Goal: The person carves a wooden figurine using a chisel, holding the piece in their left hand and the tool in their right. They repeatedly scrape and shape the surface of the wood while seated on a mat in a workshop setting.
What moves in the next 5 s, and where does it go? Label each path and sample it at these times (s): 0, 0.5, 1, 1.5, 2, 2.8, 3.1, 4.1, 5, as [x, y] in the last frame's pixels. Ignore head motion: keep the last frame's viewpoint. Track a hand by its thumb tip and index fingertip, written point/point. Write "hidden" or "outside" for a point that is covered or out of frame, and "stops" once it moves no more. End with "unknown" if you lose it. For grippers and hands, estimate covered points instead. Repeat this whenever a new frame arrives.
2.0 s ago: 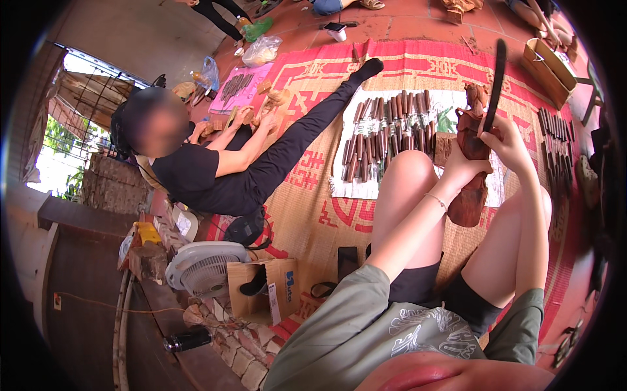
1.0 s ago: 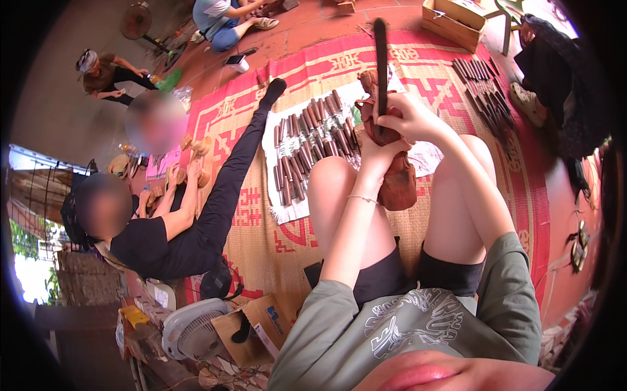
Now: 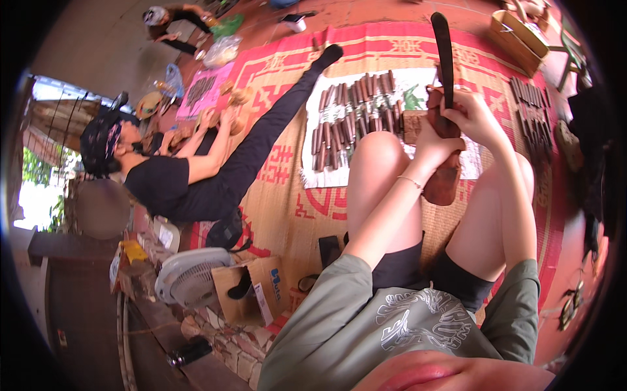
reddish-brown wooden figurine: [445, 130] [450, 128] [454, 132] [452, 130] [451, 130] [443, 134] [441, 130] [436, 131] [425, 124]
long black chisel blade: [446, 62] [456, 53] [452, 63] [452, 55] [460, 60] [432, 67] [435, 56] [423, 57] [425, 56]
left hand: [459, 143]/[440, 116] [467, 148]/[439, 120] [472, 146]/[445, 118] [469, 152]/[440, 124] [469, 150]/[439, 123] [461, 147]/[436, 117] [462, 149]/[436, 113] [449, 146]/[435, 118] [446, 141]/[424, 104]
right hand: [446, 111]/[443, 102] [453, 100]/[451, 92] [452, 113]/[450, 107] [451, 98]/[449, 90] [453, 110]/[450, 102] [444, 116]/[443, 107] [447, 107]/[449, 101] [444, 107]/[447, 101] [437, 109]/[441, 101]

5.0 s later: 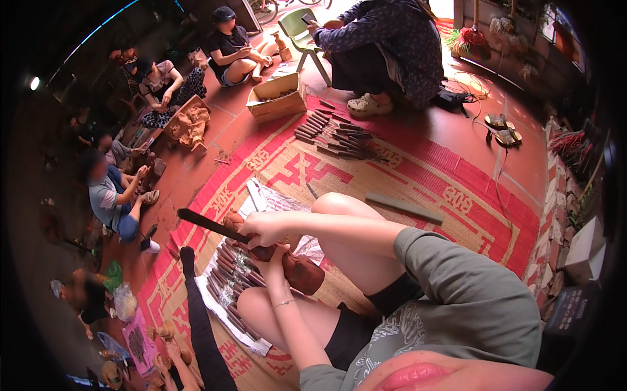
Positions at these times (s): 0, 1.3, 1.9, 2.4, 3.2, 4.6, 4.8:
long black chisel blade: [215, 226] [220, 228] [220, 198] [227, 203] [223, 197] stops
left hand: [285, 248]/[256, 240] [288, 242]/[270, 234] stops
right hand: [253, 246]/[250, 238] [259, 246]/[256, 240] [253, 227]/[245, 220] [257, 237]/[253, 232] [252, 229]/[244, 223] [257, 234]/[254, 228] [254, 228]/[250, 221]

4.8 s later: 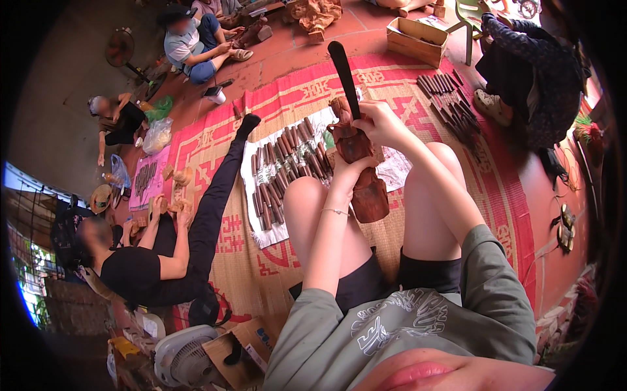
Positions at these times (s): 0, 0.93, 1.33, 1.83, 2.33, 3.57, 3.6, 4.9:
long black chisel blade: [347, 81] [334, 96] [331, 98] [339, 89] [327, 103] [324, 101] [324, 99] [335, 94]
left hand: [375, 160]/[364, 143] [378, 162]/[366, 144] [379, 162]/[368, 146] [381, 164]/[366, 142] [371, 163]/[361, 150] [370, 163]/[351, 140] [370, 163]/[351, 140] [378, 163]/[361, 140]
right hand: [354, 126]/[354, 118] [351, 141]/[351, 135] [355, 138]/[352, 131] [354, 131]/[352, 124] [347, 147]/[349, 140] [350, 142]/[346, 134] [350, 139]/[347, 131] [348, 136]/[347, 127]

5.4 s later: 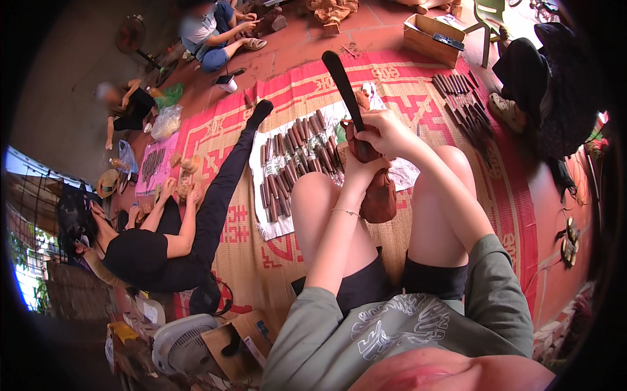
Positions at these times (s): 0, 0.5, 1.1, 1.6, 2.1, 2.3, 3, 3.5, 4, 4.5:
long black chisel blade: [345, 91] [357, 86] [352, 86] [359, 88] [351, 90] [361, 85] [357, 88] [350, 95] [365, 77] [418, 67]
left hand: [388, 161]/[372, 140] [389, 163]/[369, 138] [389, 162]/[372, 140] [391, 163]/[370, 140] [390, 161]/[375, 139] [388, 163]/[375, 142] [391, 162]/[370, 142] [391, 161]/[370, 141] [390, 162]/[373, 138] [366, 138]/[357, 136]
right hand: [365, 133]/[364, 126] [365, 130]/[363, 123] [368, 130]/[365, 124] [368, 137]/[367, 131] [366, 131]/[363, 124] [365, 135]/[361, 125] [364, 136]/[366, 130] [366, 136]/[363, 129] [366, 122]/[365, 115] [385, 95]/[385, 92]

